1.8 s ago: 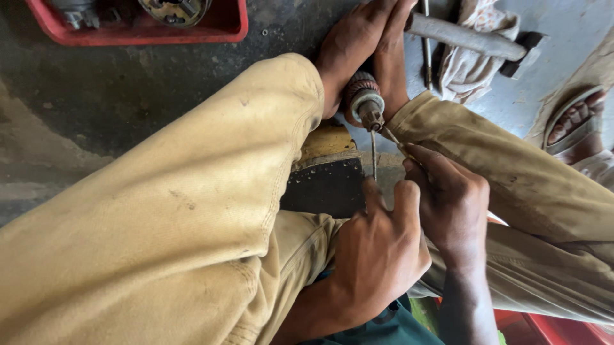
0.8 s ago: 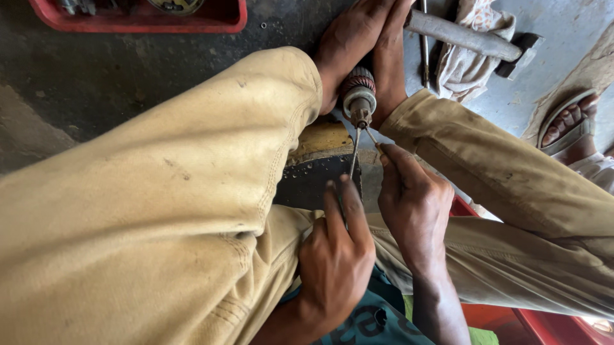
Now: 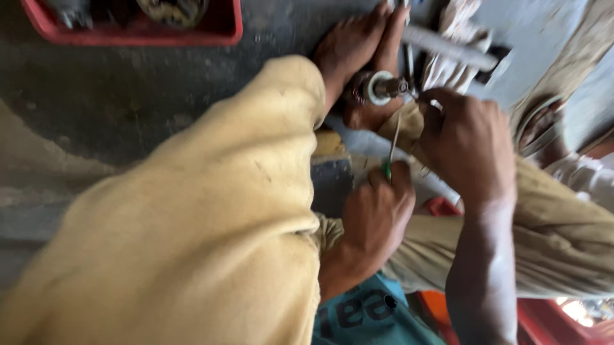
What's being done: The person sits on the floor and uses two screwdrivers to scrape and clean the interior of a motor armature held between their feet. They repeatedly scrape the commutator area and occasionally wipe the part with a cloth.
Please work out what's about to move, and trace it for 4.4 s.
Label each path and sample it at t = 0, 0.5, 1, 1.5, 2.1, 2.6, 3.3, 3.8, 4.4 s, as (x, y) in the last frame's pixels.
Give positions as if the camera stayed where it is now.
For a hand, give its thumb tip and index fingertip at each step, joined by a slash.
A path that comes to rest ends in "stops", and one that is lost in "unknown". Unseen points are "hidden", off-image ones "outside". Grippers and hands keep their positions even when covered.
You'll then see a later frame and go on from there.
green-handled screwdriver: (390, 164) (374, 180) (369, 162) (370, 161) (372, 167) (371, 163) (372, 164) hidden hidden
yellow-handled screwdriver: (422, 102) (408, 125) (404, 129) (405, 127) (403, 132) (400, 131) (397, 130) (399, 138) hidden
motor armature: (376, 88) (362, 102) stops
left hand: (418, 188)/(403, 163) (358, 219)/(367, 187) (362, 191)/(365, 159) (367, 202)/(363, 160) (370, 211)/(367, 168) (370, 206)/(365, 165) (371, 192)/(366, 163) (407, 175)/(403, 186) (432, 167)/(431, 146)
right hand: (426, 108)/(423, 109) (418, 129)/(408, 123) (409, 134)/(403, 128) (411, 131)/(404, 123) (409, 136)/(405, 126) (405, 134)/(399, 125) (404, 134)/(399, 126) (425, 134)/(408, 129) (405, 151)/(397, 140)

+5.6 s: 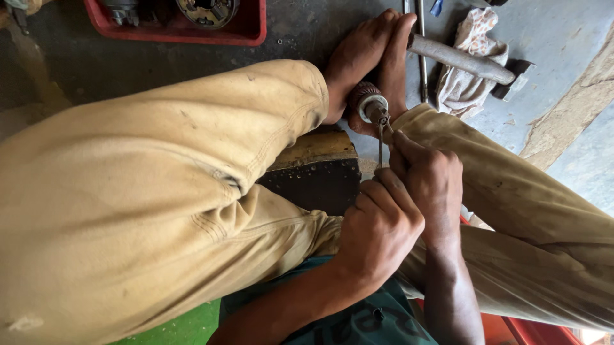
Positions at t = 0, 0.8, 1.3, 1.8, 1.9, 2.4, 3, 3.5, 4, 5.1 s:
green-handled screwdriver: (381, 165) (383, 175) (380, 176) (376, 175) (374, 177) (368, 171) (370, 166) hidden hidden hidden
yellow-handled screwdriver: (397, 141) (398, 151) (394, 152) (389, 152) (389, 152) (385, 153) (403, 139) hidden hidden hidden
motor armature: (370, 104) (370, 104) (370, 104) (370, 104) (370, 104) (370, 104) (370, 104) (370, 104) (376, 90) (380, 104)
left hand: (380, 187)/(370, 170) (379, 197)/(376, 180) (376, 198)/(374, 181) (372, 197)/(369, 179) (371, 200)/(368, 180) (365, 190)/(362, 175) (366, 185)/(362, 173) (371, 138)/(368, 136) (381, 123)/(378, 122) (384, 137)/(381, 130)
right hand: (391, 146)/(394, 131) (393, 162)/(401, 139) (391, 165)/(397, 143) (388, 164)/(394, 144) (388, 164)/(394, 145) (386, 158)/(385, 160) (406, 144)/(399, 152) (381, 97)/(389, 77) (430, 66)/(435, 41) outside

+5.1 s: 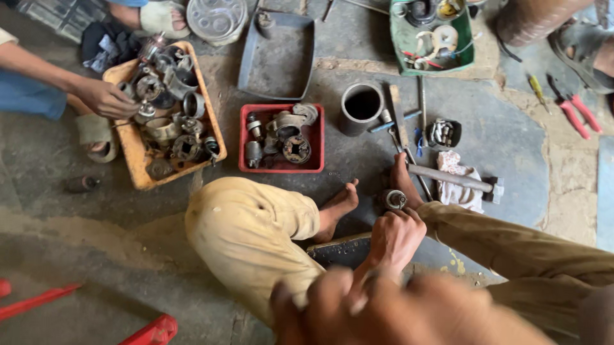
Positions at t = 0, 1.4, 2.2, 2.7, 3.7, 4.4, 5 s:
yellow-handled screwdriver: hidden (425, 193) (420, 215) (412, 236) hidden hidden hidden
left hand: (404, 222)/(401, 217) (415, 223)/(409, 214) (412, 233)/(406, 225) (404, 230)/(398, 240) (408, 210)/(399, 209) (403, 207)/(393, 183) (410, 209)/(397, 197)
right hand: (361, 291)/(316, 259) (423, 215)/(425, 190) (421, 223)/(421, 210) (409, 240)/(415, 229) (395, 210)/(396, 183) (386, 206)/(384, 182) (387, 199)/(384, 175)

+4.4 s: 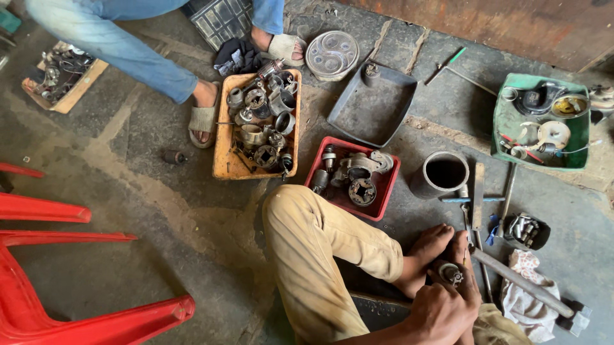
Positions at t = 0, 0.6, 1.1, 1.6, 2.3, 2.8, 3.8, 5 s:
green-handled screwdriver: hidden hidden hidden hidden (438, 307) (443, 312) (452, 321) (448, 314)
left hand: (463, 298)/(458, 268) (471, 305)/(459, 285) (468, 302)/(459, 287) (473, 310)/(467, 304) (440, 311)/(438, 313) (444, 315)/(442, 323) (454, 330)/outside (449, 328)/(450, 341)
right hand: (439, 288)/(445, 261) (443, 281)/(446, 254) (443, 279)/(446, 254) (466, 295)/(468, 269) (459, 331)/(465, 318) (454, 331)/(460, 317) (463, 329)/(465, 326) (460, 316)/(463, 314)

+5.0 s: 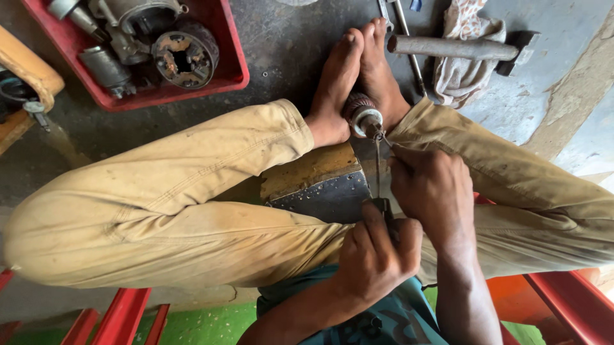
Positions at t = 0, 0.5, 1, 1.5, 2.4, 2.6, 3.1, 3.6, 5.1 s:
green-handled screwdriver: (378, 192) (364, 184) (366, 182) (373, 182) (375, 188) (375, 189) (380, 190) (359, 182) (369, 178)
left hand: (382, 215)/(387, 229) (358, 203)/(351, 187) (360, 201)/(355, 186) (367, 199)/(362, 187) (368, 204)/(366, 192) (366, 206)/(366, 193) (371, 202)/(371, 192) (358, 197)/(349, 188) (358, 190)/(356, 180)
right hand: (391, 159)/(394, 149) (378, 162)/(378, 144) (381, 163)/(382, 143) (385, 166)/(387, 142) (387, 168)/(390, 145) (388, 168)/(390, 145) (391, 170)/(394, 148) (381, 150)/(386, 158) (402, 172)/(404, 156)

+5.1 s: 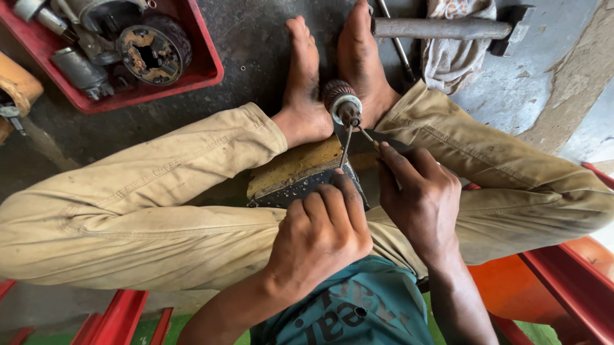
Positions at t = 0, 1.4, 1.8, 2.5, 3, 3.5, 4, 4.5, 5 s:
green-handled screwdriver: (341, 168) (341, 170) (343, 171) (349, 169) (362, 180) (358, 179) (349, 176) (352, 178) (355, 179)
yellow-handled screwdriver: (377, 147) (378, 149) (376, 147) (368, 151) (380, 160) (380, 149) (370, 146) stops
left hand: (330, 181)/(327, 170) (330, 182)/(327, 178) (332, 182)/(328, 178) (345, 190)/(334, 177) (362, 198)/(347, 186) (352, 202)/(344, 185) (341, 199)/(335, 181) (344, 198)/(339, 184) (347, 197)/(341, 181)
right hand: (382, 162)/(382, 144) (383, 163)/(384, 149) (379, 161)/(380, 144) (361, 155)/(359, 162) (385, 163)/(369, 150) (382, 148)/(372, 155) (371, 148)/(358, 153) stops

